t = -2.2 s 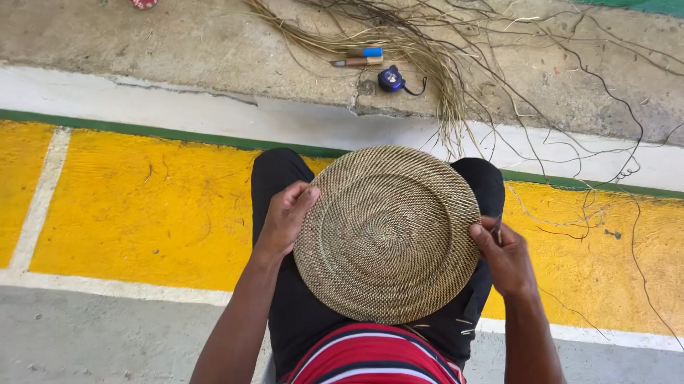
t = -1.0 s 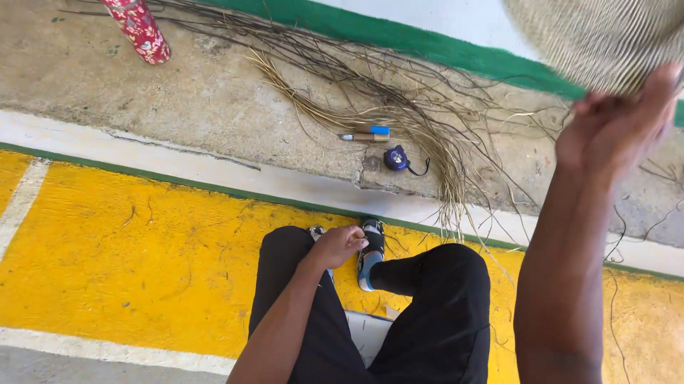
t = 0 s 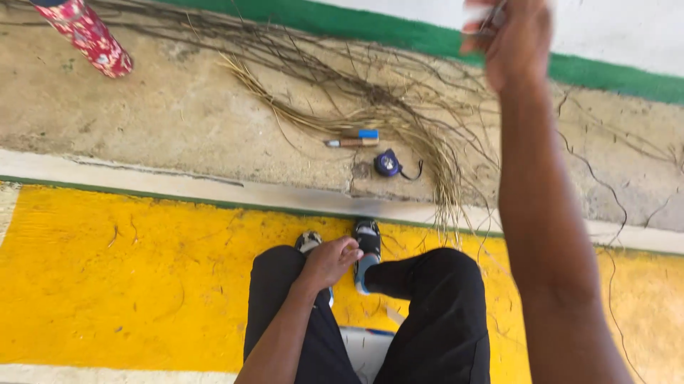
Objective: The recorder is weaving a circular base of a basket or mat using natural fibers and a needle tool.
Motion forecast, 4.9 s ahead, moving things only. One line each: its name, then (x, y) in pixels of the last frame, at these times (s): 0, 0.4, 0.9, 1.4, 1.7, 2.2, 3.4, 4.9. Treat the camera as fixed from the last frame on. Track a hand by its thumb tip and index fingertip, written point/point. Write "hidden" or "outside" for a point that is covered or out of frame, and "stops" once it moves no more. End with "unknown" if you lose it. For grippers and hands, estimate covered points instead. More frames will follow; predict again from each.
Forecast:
small metal nippers: (492, 19) (374, 194) (345, 163) stops
left hand: (360, 253)/(354, 248) (361, 259)/(353, 254) (359, 255)/(352, 251) (359, 260)/(354, 254) (360, 261)/(355, 255) (358, 259)/(354, 254) (376, 225)/(371, 226) (373, 225)/(368, 225)
right hand: (505, 17)/(483, 22) (374, 200)/(370, 189) (348, 175)/(343, 163) (445, 139)/(438, 139) (439, 179)/(432, 179) (436, 202)/(435, 197) (421, 174)/(421, 164) (427, 172)/(425, 175)

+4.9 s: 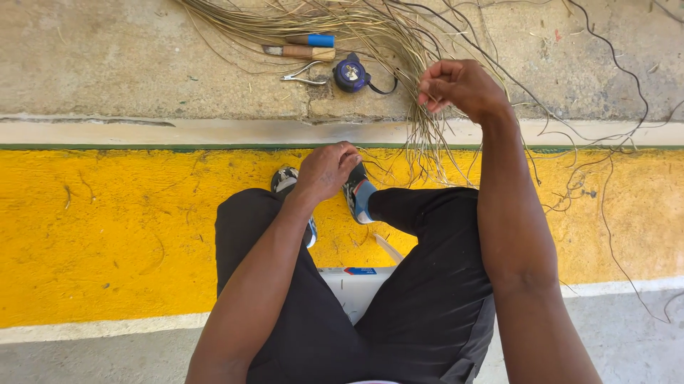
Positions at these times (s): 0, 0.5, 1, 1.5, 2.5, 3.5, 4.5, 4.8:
wooden-handled knife: (300, 51) (300, 51) (300, 51) (300, 51) (292, 45) (433, 246) (480, 344) (458, 337)
thin pale fiber strand: (425, 101) (383, 161) (402, 287) (395, 309) (305, 288) (383, 351) outside outside
left hand: (360, 158)/(354, 157) (384, 152)/(385, 157) (369, 144)/(372, 142) (322, 124)/(326, 124) (304, 162)/(313, 162) (394, 237)/(387, 240) (398, 331)/(394, 332) (403, 336)/(404, 320)
right hand: (426, 81)/(424, 85) (390, 174)/(387, 172) outside/(430, 375) outside/(448, 366) (303, 51)/(305, 32) (426, 224)/(408, 199) (473, 303)/(461, 262) (438, 307)/(432, 274)

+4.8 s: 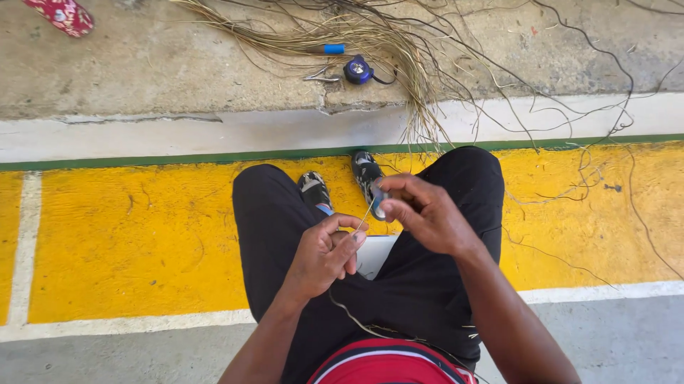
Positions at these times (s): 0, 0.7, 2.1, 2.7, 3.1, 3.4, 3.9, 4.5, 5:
wooden-handled knife: (383, 192) (425, 120) hidden hidden hidden hidden (418, 200) (465, 287) hidden
thin pale fiber strand: (342, 306) (317, 290) (311, 281) (310, 282) (312, 286) (315, 282) (353, 300) (396, 264) (406, 238)
thin pale fiber strand: hidden hidden hidden hidden (416, 97) (409, 98) (344, 127) (381, 216) (385, 228)
left hand: (361, 236)/(365, 233) (323, 198)/(333, 207) (318, 197)/(328, 204) (317, 196)/(326, 203) (319, 197)/(328, 205) (310, 191)/(320, 198) (378, 185)/(385, 180) (333, 154)/(335, 158) (288, 140)/(290, 145)
right hand: (385, 207)/(381, 188) (420, 125)/(426, 126) (418, 121)/(423, 129) (409, 100)/(413, 101) (406, 103)/(412, 95) (416, 82)/(415, 85) (411, 169)/(408, 177) (450, 285)/(450, 291) (524, 325)/(525, 324)

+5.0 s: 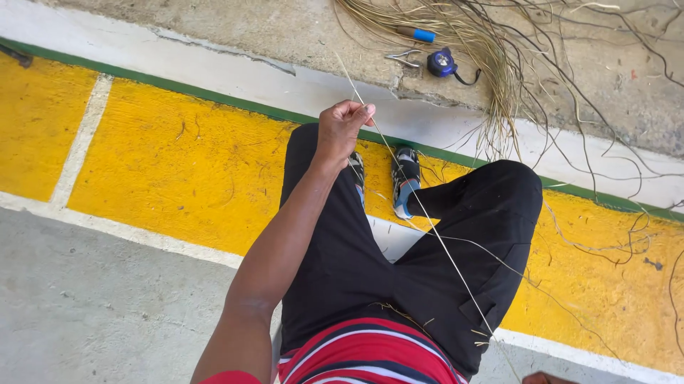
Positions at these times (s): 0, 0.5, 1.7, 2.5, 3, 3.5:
wooden-handled knife: hidden hidden (484, 184) (468, 176) (476, 171) (475, 151)
thin pale fiber strand: (460, 240) (464, 254) (452, 287) (464, 265) (464, 267) (449, 273)
thin pale fiber strand: (433, 226) (445, 272) (408, 294) (414, 283) (412, 284) (408, 285)
left hand: (373, 108)/(372, 114) (391, 131)/(395, 130) (454, 196)/(456, 210) (447, 192)/(447, 190) (446, 195)/(445, 194) (432, 181)/(435, 176)
right hand: (541, 371)/(542, 371) (622, 349)/(614, 342) (477, 195)/(477, 178) (462, 189)/(459, 174) (474, 180)/(471, 172) (473, 157)/(465, 145)

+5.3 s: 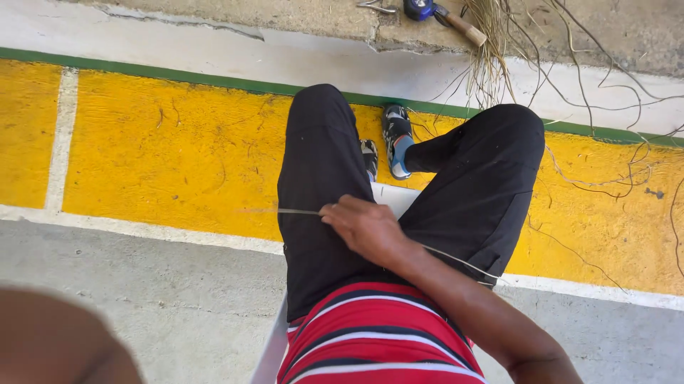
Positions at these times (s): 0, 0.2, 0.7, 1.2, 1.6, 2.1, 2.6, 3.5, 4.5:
thin pale fiber strand: (433, 250) (426, 267) (413, 280) stops
thin pale fiber strand: hidden (212, 166) (301, 144) (302, 155) (278, 160) (275, 156) (275, 157) (276, 156) (288, 148)
left hand: (62, 82)/(83, 77) (376, 125)/(378, 120) (433, 172)/(435, 173) (422, 184)/(420, 181) (415, 178)/(415, 172) (413, 182)/(413, 176) (414, 184)/(414, 178) (415, 186)/(417, 186) (411, 191)/(411, 188)
right hand: (326, 220)/(325, 211) (306, 260)/(302, 241) (459, 180)/(463, 163) (432, 179)/(431, 172) (462, 160)/(456, 156) (433, 181)/(422, 173) (433, 174)/(423, 173) (428, 184)/(423, 178) (416, 195)/(421, 186)

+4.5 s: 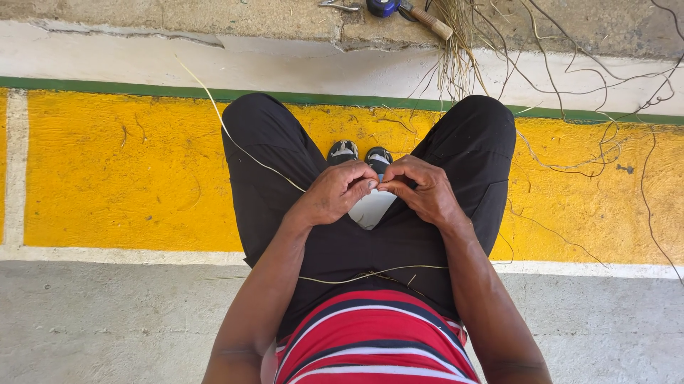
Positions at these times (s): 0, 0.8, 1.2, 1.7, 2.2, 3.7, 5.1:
thin pale fiber strand: (244, 151) (245, 151) (243, 172) (240, 176) (258, 169) (359, 156) (360, 155)
left hand: (376, 185)/(376, 182) (378, 189)/(378, 185) (371, 169)/(374, 164) (374, 179)/(380, 169) (352, 156)/(350, 140) (352, 152)/(358, 154) (350, 147)/(356, 157)
right hand: (382, 189)/(386, 179) (373, 195)/(390, 182) (377, 175)/(371, 178) (385, 173)/(381, 176) (407, 128)/(412, 125) (366, 161)/(372, 154) (366, 165)/(370, 153)

